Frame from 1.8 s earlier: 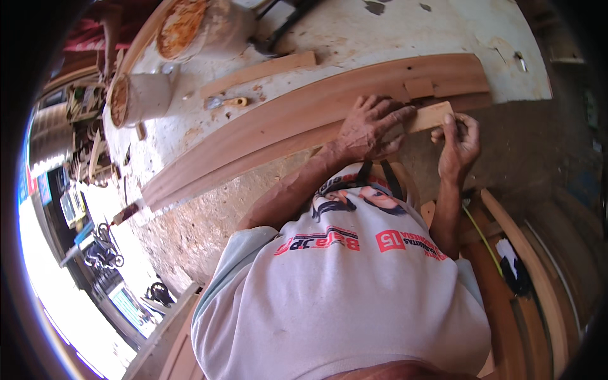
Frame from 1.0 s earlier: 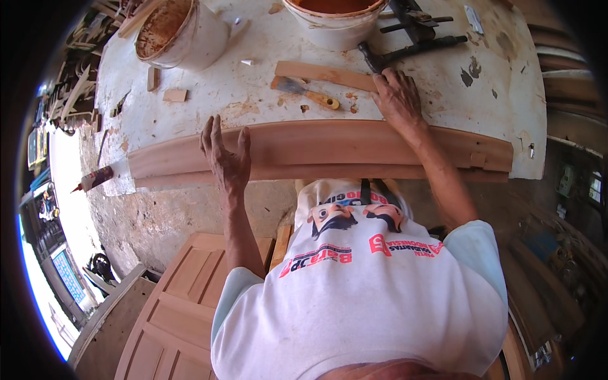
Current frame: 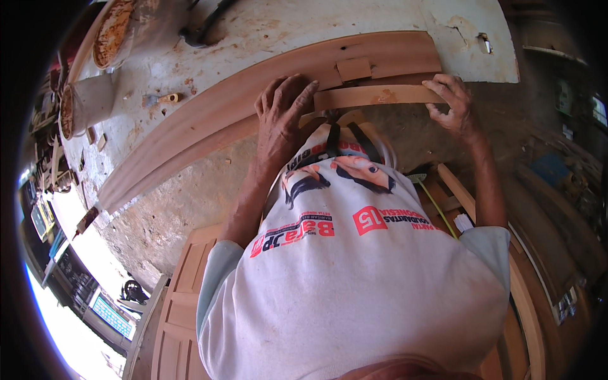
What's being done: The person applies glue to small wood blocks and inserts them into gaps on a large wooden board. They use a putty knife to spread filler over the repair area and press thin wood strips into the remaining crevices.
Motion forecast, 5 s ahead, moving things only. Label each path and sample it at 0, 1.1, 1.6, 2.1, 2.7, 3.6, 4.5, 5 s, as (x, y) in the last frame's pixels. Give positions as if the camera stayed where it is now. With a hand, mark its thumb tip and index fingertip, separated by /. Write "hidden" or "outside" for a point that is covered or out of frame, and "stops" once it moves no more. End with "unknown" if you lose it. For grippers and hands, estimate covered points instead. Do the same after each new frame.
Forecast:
long thin wood strip: (376, 95) (382, 87) (370, 94) (310, 111) (289, 115) (281, 120) (297, 127) (316, 140)
left hand: (321, 120)/(317, 84) (323, 110)/(313, 49) (318, 113)/(308, 55) (261, 133)/(244, 81) (256, 140)/(229, 87) (251, 142)/(210, 112) (271, 156)/(247, 146) (294, 181)/(272, 177)
right hand: (432, 105)/(427, 83) (420, 95)/(426, 45) (422, 99)/(425, 48) (369, 110)/(370, 54) (355, 108)/(351, 55) (331, 119)/(303, 67) (335, 118)/(313, 81) (278, 120)/(257, 113)

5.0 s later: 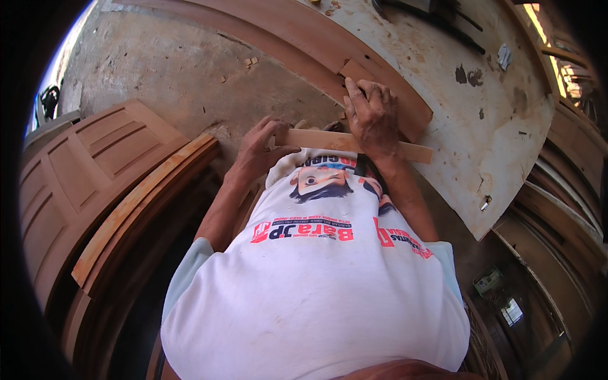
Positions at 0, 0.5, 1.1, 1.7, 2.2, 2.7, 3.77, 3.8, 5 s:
long thin wood strip: (350, 143) (310, 158) (278, 160) (275, 157) (276, 157) (273, 153) (362, 111) (362, 112) (352, 99)
left hand: (296, 150)/(287, 129) (260, 171)/(252, 154) (246, 173)/(237, 158) (243, 169)/(234, 154) (243, 167)/(234, 153) (239, 165)/(231, 152) (311, 84)/(328, 54) (312, 84)/(330, 54) (544, 246)/(571, 115)
right hand: (348, 103)/(348, 82) (348, 101)/(349, 83) (350, 80)/(354, 83) (352, 89)/(359, 86) (350, 85)/(354, 87) (312, 111)/(326, 101) (375, 138)/(395, 114) (374, 139)/(394, 114) (387, 121)/(422, 96)

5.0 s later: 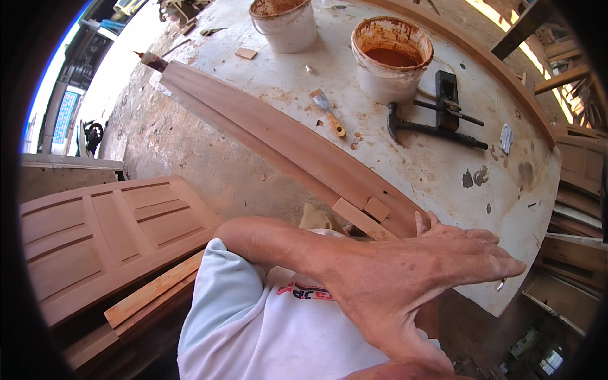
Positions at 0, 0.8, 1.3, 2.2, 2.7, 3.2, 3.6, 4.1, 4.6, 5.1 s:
long thin wood strip: (372, 226) (382, 240) (359, 222) (363, 223) (362, 222) (372, 232) (377, 237) (378, 235) (365, 224) (373, 229)
left hand: (429, 361)/(509, 260) (347, 218)/(376, 192) (319, 208)/(357, 174) (341, 218)/(369, 176) (351, 219)/(373, 179) (362, 212)/(380, 186) (368, 214)/(385, 195) (368, 211)/(385, 190) (349, 219)/(375, 178) (345, 218)/(359, 165)
right hand: (402, 240)/(428, 215) (427, 229)/(448, 231) (394, 222)/(430, 219) (383, 251)/(414, 210) (380, 225)/(409, 189) (270, 14)/(278, 11) (295, 18)/(298, 22) (286, 17)/(287, 17) (252, 18)/(260, 15) (383, 210)/(382, 211)

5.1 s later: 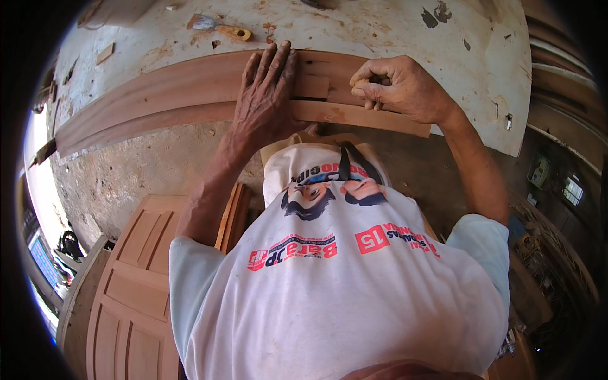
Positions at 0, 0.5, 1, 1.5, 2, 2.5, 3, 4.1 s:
long thin wood strip: (353, 115) (348, 116) (339, 114) (340, 114) (338, 113) (335, 115) (335, 116) (329, 118)
left hand: (314, 119)/(295, 51) (313, 119)/(274, 60) (307, 116)/(274, 60) (312, 117)/(275, 58) (314, 116)/(276, 57) (312, 118)/(275, 59) (307, 119)/(275, 62) (296, 105)/(265, 59)
right hand: (357, 88)/(355, 90) (319, 97)/(318, 91) (317, 100)/(315, 91) (329, 99)/(325, 90) (336, 100)/(330, 89) (338, 103)/(337, 92) (339, 104)/(337, 94) (309, 99)/(304, 93)

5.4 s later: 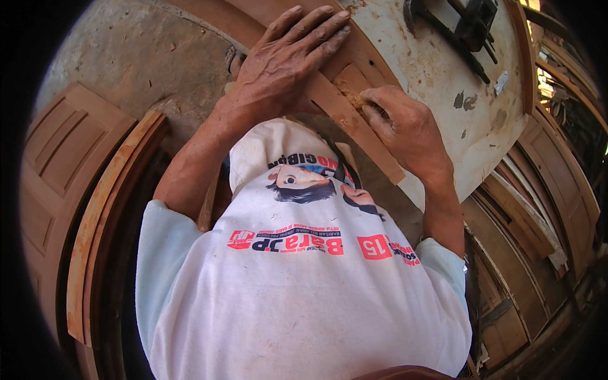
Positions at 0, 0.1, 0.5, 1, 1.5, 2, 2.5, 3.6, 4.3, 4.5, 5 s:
long thin wood strip: (353, 123) (353, 124) (352, 123) (355, 123) (344, 116) (361, 128) (354, 123) (353, 124) stops
putty knife with yellow handle: hidden hidden hidden hidden outside outside (420, 27) (384, 75) (393, 93) (403, 92) (385, 85)
left hand: (324, 91)/(346, 24) (322, 91)/(345, 24) (320, 97)/(342, 24) (321, 97)/(347, 24) (315, 104)/(347, 30) (320, 100)/(348, 28) (318, 109)/(349, 34) (317, 101)/(344, 22) (313, 95)/(347, 29) (307, 108)/(350, 48) (313, 110)/(355, 49)
right hand: (369, 111)/(369, 97) (374, 111)/(374, 100) (364, 107)/(369, 101) (355, 94)/(367, 92) (355, 100)/(371, 98) outside (416, 54)/(420, 39) (400, 69)/(382, 58) (406, 90)/(401, 81) (410, 87)/(407, 78) (389, 77)/(391, 67)

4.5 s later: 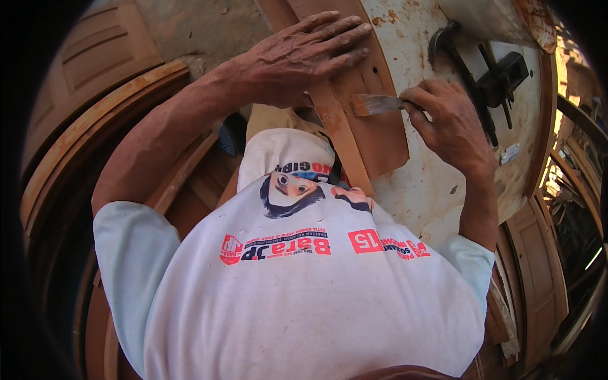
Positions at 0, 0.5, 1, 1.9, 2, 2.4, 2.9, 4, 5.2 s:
putty knife with yellow handle: (397, 104) (380, 91) (375, 78) (369, 73) (374, 83) (368, 87) (367, 76) (363, 73) (379, 84)
left hand: (304, 99)/(363, 53) (308, 102)/(367, 54) (311, 103)/(370, 49) (305, 103)/(369, 51) (304, 105)/(367, 51) (314, 98)/(368, 43) (304, 104)/(368, 52) (306, 105)/(370, 51) (317, 111)/(366, 39)
right hand: (409, 109)/(409, 99) (391, 91)/(396, 84) (385, 79)/(394, 70) (380, 76)/(393, 67) (382, 85)/(396, 75) (376, 88)/(390, 78) (373, 76)/(389, 64) (371, 74)/(385, 57) (386, 89)/(401, 87)

